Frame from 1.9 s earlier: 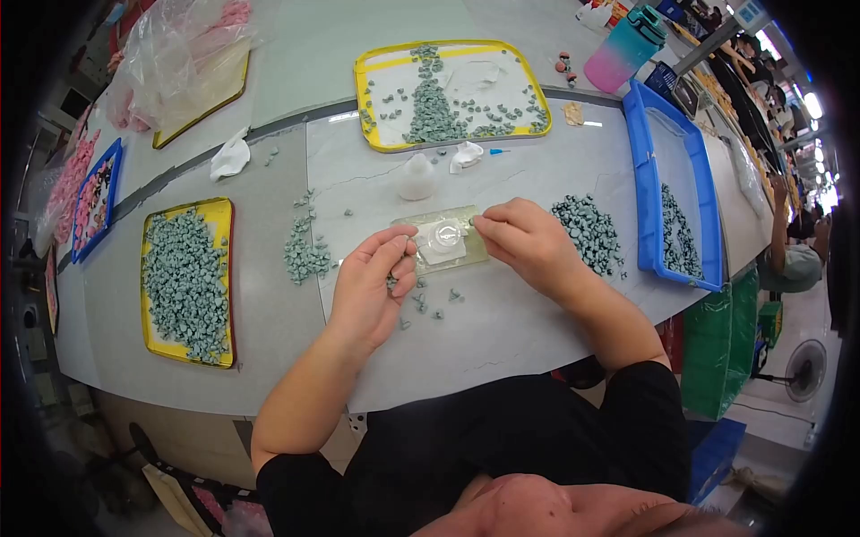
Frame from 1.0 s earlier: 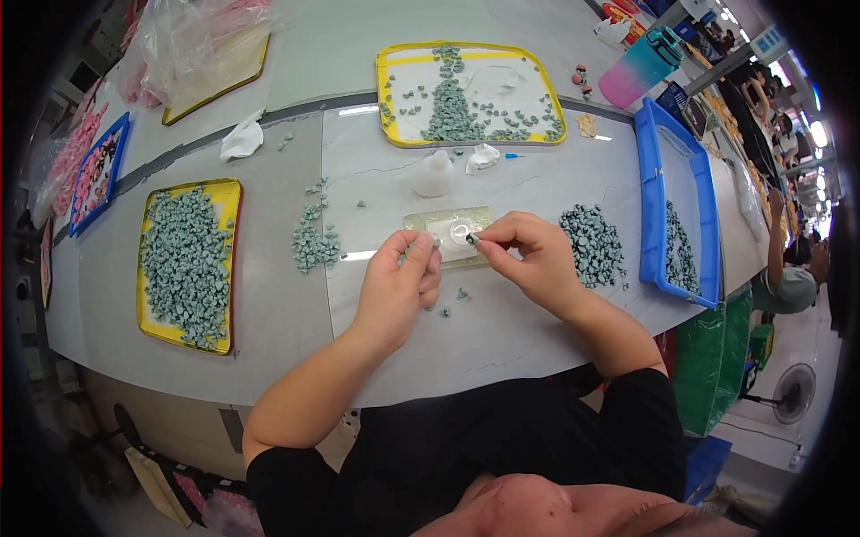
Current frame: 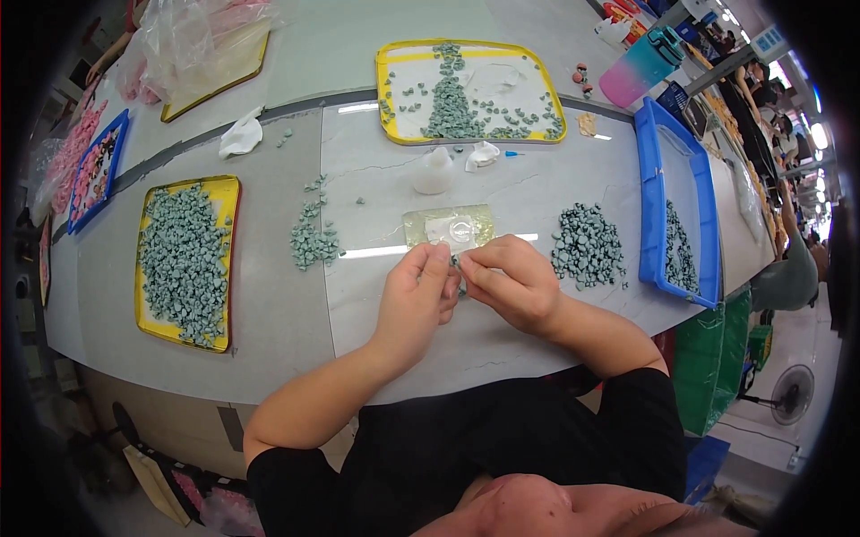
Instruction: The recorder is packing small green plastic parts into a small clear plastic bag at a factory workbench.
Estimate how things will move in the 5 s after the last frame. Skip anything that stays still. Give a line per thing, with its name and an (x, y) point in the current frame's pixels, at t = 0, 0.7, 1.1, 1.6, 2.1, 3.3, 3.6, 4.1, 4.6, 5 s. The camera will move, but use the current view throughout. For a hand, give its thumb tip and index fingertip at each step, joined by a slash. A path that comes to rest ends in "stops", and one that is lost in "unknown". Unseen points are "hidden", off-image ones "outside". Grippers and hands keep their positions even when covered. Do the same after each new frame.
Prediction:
handful of small green parts: hidden (430, 284) (453, 283) (434, 263) (452, 271) (434, 253) (437, 256) hidden hidden hidden
small green plastic part: hidden hidden hidden hidden hidden (498, 225) (497, 230) (496, 248) (482, 263) (484, 270)
left hand: (442, 245)/(451, 270) (453, 261)/(452, 277) (476, 265)/(468, 282) (459, 248)/(470, 249) (459, 251)/(475, 241) (460, 242)/(465, 228) (461, 239)/(465, 240) (464, 240)/(469, 281) (469, 242)/(465, 286) (468, 252)/(479, 293)
right hand: (470, 279)/(469, 263) (473, 278)/(472, 261) (547, 244)/(538, 229) (568, 232)/(560, 222) (523, 238)/(517, 229) (527, 250)/(508, 224) (523, 250)/(505, 228) (506, 256)/(501, 251) (498, 275)/(497, 264) (496, 284)/(497, 271)

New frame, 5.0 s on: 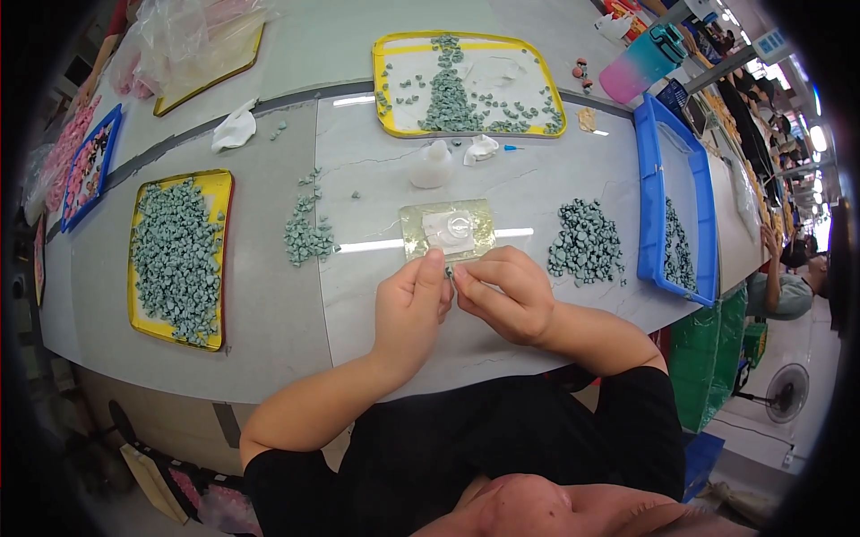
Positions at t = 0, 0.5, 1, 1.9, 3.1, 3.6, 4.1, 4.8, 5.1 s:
handful of small green parts: hidden hidden hidden (421, 270) (426, 305) (417, 292) (408, 280) (402, 290) (393, 267)
left hand: (432, 252)/(445, 295) (433, 258)/(438, 295) (440, 254)/(429, 289) (428, 248)/(435, 263) (435, 268)/(443, 282) (435, 271)/(441, 280) (414, 245)/(422, 237) (417, 247)/(430, 238) (423, 251)/(432, 242)
right hand: (463, 286)/(461, 273) (459, 282)/(456, 271) (533, 222)/(515, 207) (544, 227)/(546, 222) (458, 292)/(460, 277) (466, 295)/(464, 282) (501, 236)/(490, 215) (486, 255)/(465, 225) (473, 248)/(468, 222)

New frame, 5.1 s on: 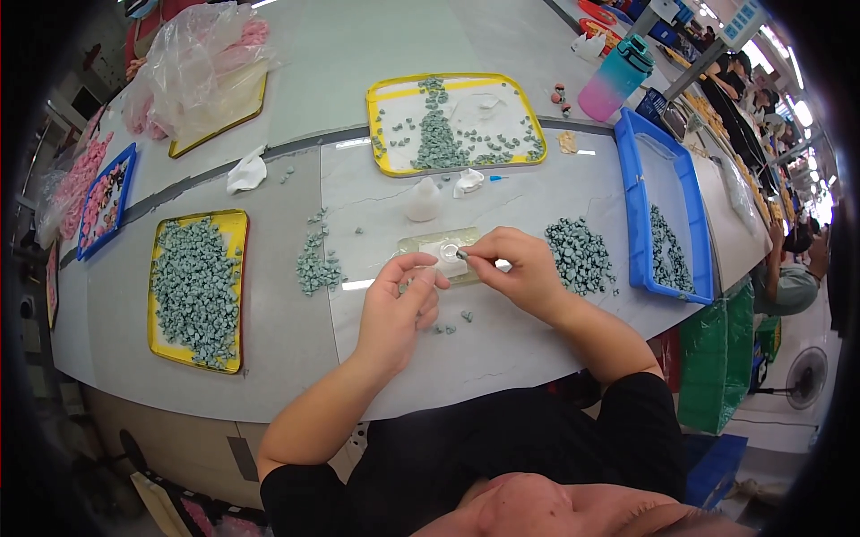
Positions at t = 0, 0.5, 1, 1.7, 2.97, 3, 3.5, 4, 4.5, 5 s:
small green plastic part: (460, 252) (463, 256) (457, 265) (439, 288) (442, 291) (443, 290) (451, 289) (452, 291) hidden hidden
left hand: (428, 272)/(435, 264) (434, 273)/(439, 275) (426, 266)/(431, 288) (427, 268)/(430, 306) (423, 283)/(441, 309) (424, 283)/(442, 308) (443, 298)/(453, 314) (444, 298)/(452, 319) (456, 303)/(459, 322) (427, 278)/(441, 274)
right hand: (473, 265)/(465, 243) (474, 255)/(474, 261) (468, 273)/(467, 265) (459, 302)/(449, 284) (454, 297)/(448, 287) (456, 296)/(449, 285) (463, 297)/(450, 278) (463, 295)/(457, 285) (539, 252)/(533, 242) (494, 267)/(488, 254)

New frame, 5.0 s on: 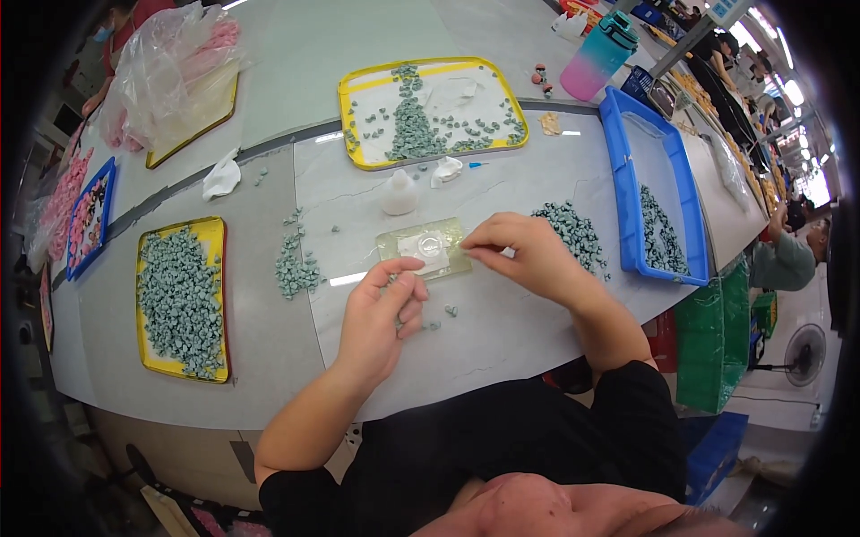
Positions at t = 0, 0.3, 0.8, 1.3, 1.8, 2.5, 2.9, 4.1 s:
handful of small green parts: (392, 281) (395, 298) (379, 296) hidden hidden hidden hidden hidden
small green plastic part: hidden (433, 282) (435, 241) (430, 252) (413, 290) (401, 304) hidden hidden
left hand: (407, 273)/(421, 267) (420, 280)/(432, 285) (407, 275)/(421, 266) (395, 273)/(406, 291) (390, 271)/(391, 313) (382, 290)/(399, 322) (400, 281)/(403, 318) (412, 287)/(427, 304)
right hand: (478, 256)/(470, 244) (450, 290)/(441, 277) (463, 264)/(442, 243) (444, 265)/(440, 249) (427, 296)/(424, 283) (412, 317)/(410, 307) (476, 263)/(464, 254) (437, 300)/(423, 287)

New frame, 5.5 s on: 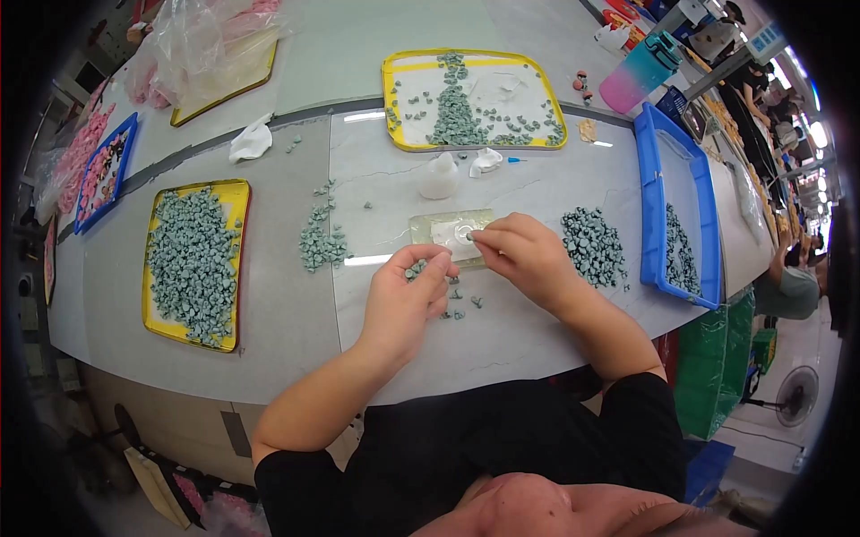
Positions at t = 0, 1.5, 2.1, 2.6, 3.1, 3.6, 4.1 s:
handful of small green parts: hidden hidden (413, 295) (415, 290) (423, 291) (431, 292) (431, 293)
small green plastic part: (470, 236) (450, 275) (449, 279) (449, 277) (454, 271) (463, 267) (463, 268)
left hand: (440, 256)/(449, 253) (437, 255)/(439, 290) (434, 269)/(444, 289) (436, 262)/(444, 294) (437, 266)/(453, 291) (456, 278)/(463, 284) (456, 279)/(462, 287)
right hand: (487, 253)/(478, 233) (474, 291)/(464, 271) (459, 288)/(452, 274) (462, 286)/(455, 270) (465, 282)/(460, 266) (473, 274)/(462, 256) (474, 279)/(463, 260)

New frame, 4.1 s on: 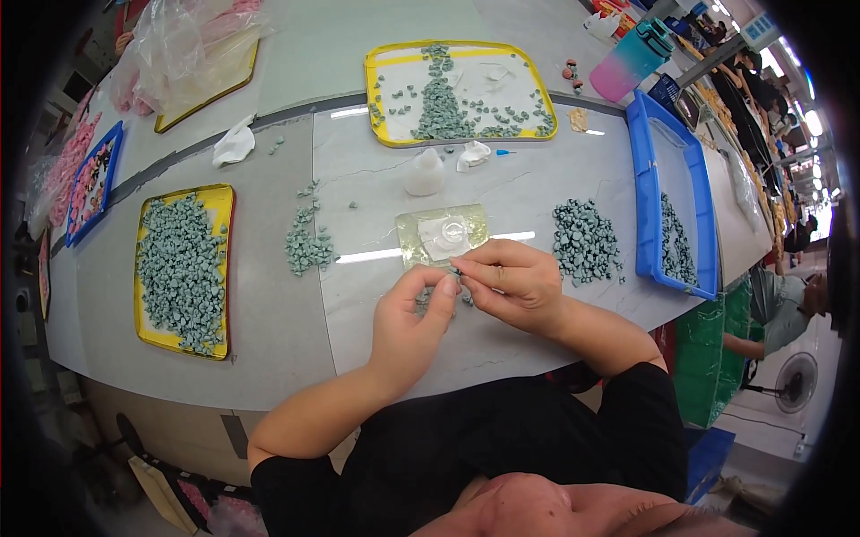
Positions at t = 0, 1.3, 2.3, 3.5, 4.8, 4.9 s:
handful of small green parts: (423, 298) hidden (472, 319) (453, 273) (395, 267) hidden
pile of green and black parts: (586, 240) (590, 241) (574, 212) (561, 209) stops
small green plastic part: hidden hidden hidden (489, 266) (456, 228) (452, 235)
left hand: (449, 283)/(455, 290) (467, 275)/(460, 311) (478, 291)/(485, 289) (478, 257)/(485, 262) (413, 245)/(419, 260) (413, 245)/(421, 266)
right hand: (468, 281)/(456, 263) (597, 276)/(608, 188) (587, 240)/(605, 196) (503, 279)/(502, 261) (470, 239)/(467, 228) (464, 241)/(463, 238)

